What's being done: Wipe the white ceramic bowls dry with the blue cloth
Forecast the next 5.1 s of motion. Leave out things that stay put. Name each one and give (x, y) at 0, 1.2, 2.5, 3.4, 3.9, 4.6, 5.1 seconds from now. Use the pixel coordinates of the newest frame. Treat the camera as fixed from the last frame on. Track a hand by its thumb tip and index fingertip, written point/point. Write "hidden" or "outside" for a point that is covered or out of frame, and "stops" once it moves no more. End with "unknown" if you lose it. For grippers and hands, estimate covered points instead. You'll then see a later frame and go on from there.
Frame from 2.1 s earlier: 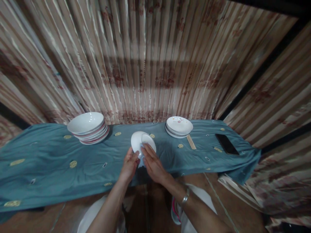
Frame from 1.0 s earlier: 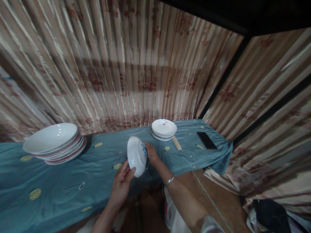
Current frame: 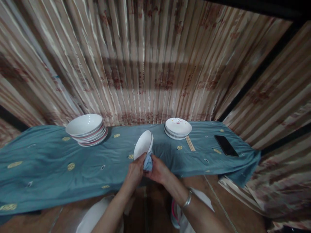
shallow white ceramic dish: (143, 145) (151, 152) (151, 150) (149, 153) (145, 153) (149, 151) (150, 152)
blue cloth: (148, 162) (167, 146) (135, 152) (159, 147) (147, 142) (140, 163) (160, 150)
left hand: (144, 162)/(148, 154) (143, 164)/(138, 151) (141, 163)/(140, 153) (142, 161)/(139, 150) (142, 162)/(140, 151) (139, 162)/(139, 154) (142, 160)/(137, 152)
right hand: (149, 153)/(144, 158) (164, 149)/(166, 141) (141, 158)/(133, 152) (165, 150)/(161, 146) (151, 143)/(146, 140) (147, 165)/(140, 167) (167, 154)/(164, 156)

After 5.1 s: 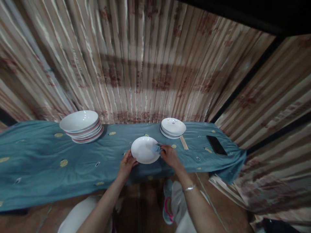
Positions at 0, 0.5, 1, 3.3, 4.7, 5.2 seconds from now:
shallow white ceramic dish: (145, 150) (149, 147) (171, 124) (173, 126) stops
blue cloth: (155, 148) (168, 157) (175, 141) hidden (97, 143) (95, 144)
white bowl with blue flower: (79, 122) (79, 122) (79, 122) (79, 122) (76, 123) (73, 119)
left hand: (137, 157)/(133, 150) (138, 154)/(133, 148) (162, 129)/(157, 125) (95, 148)/(92, 145) (73, 132)/(65, 125) (70, 128)/(56, 117)
right hand: (162, 152)/(159, 154) (167, 151)/(167, 154) (180, 136)/(179, 131) unknown

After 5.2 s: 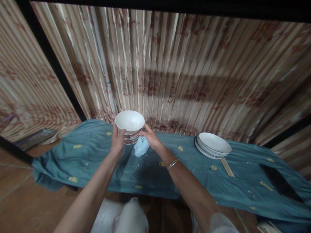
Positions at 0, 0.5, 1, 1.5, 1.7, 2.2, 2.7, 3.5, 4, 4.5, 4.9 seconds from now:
blue cloth: (141, 146) (184, 186) (183, 160) (180, 167) (177, 155) (181, 158) (180, 160) (181, 168) (180, 154) (184, 154) (182, 167)
white bowl with blue flower: (130, 122) (173, 147) (184, 161) (187, 159) stops
left hand: (126, 130)/(118, 119) (167, 153)/(157, 142) (179, 164)/(170, 151) (180, 161)/(173, 151) (179, 160)/(171, 151) (180, 160)/(172, 151) (180, 162)/(174, 152) stops
right hand: (139, 133)/(140, 123) (186, 165)/(183, 153) (187, 161)/(184, 155) (180, 166)/(175, 162) (178, 157)/(175, 151) (185, 161)/(180, 161) (179, 160)/(176, 156) (185, 171)/(178, 168) (180, 155)/(178, 150) (188, 157)/(183, 153) (187, 171)/(180, 167)

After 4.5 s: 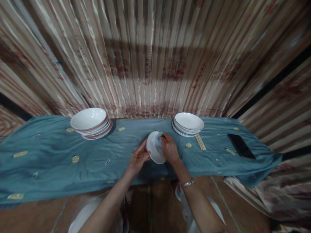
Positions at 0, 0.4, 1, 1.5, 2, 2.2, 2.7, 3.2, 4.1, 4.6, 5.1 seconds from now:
blue cloth: (159, 140) (157, 153) (153, 145) (158, 150) (154, 148) (153, 141) (162, 141) (158, 155) (156, 146) (157, 160) (152, 141)
right hand: (163, 142)/(158, 138) (161, 157)/(154, 154) (154, 145)/(150, 140) (161, 154)/(156, 152) (154, 151)/(150, 145) (155, 143)/(152, 136) (167, 143)/(163, 137) (165, 160)/(158, 158) (159, 147)/(155, 144) (156, 157)/(150, 155) (155, 142)/(152, 135)

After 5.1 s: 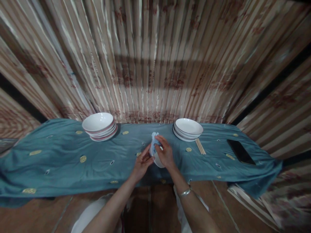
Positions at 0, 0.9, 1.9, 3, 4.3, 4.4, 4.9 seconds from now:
blue cloth: (154, 144) (156, 149) (160, 148) (156, 153) (162, 146) (163, 149) (162, 170)
left hand: (155, 157)/(151, 145) (154, 161)/(148, 146) (153, 160)/(147, 146) (153, 162)/(147, 147) (153, 160)/(146, 146) (153, 160)/(146, 146) (147, 157)/(142, 146)
right hand: (157, 145)/(154, 138) (158, 149)/(156, 144) (164, 150)/(160, 146) (158, 153)/(154, 148) (164, 149)/(160, 146) (166, 154)/(161, 151) (162, 165)/(157, 162)

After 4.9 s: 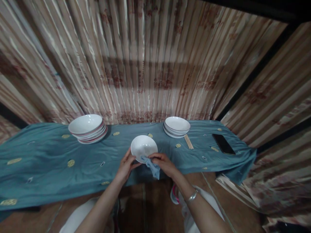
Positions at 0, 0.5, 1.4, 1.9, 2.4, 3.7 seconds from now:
blue cloth: (152, 167) (159, 152) (139, 142) (147, 151) (141, 147) (140, 133)
white bowl with blue flower: (144, 148) (141, 149) (142, 148) (135, 150) (128, 150) (136, 150)
left hand: (137, 156)/(133, 146) (135, 157)/(132, 148) (137, 149)/(137, 149) (126, 146)/(130, 148) (119, 148)/(124, 144) (131, 147)/(134, 148)
right hand: (152, 162)/(147, 160) (161, 149)/(158, 148) (140, 156)/(133, 144) (147, 141)/(143, 137) (137, 151)/(141, 144) (142, 140)/(138, 134)

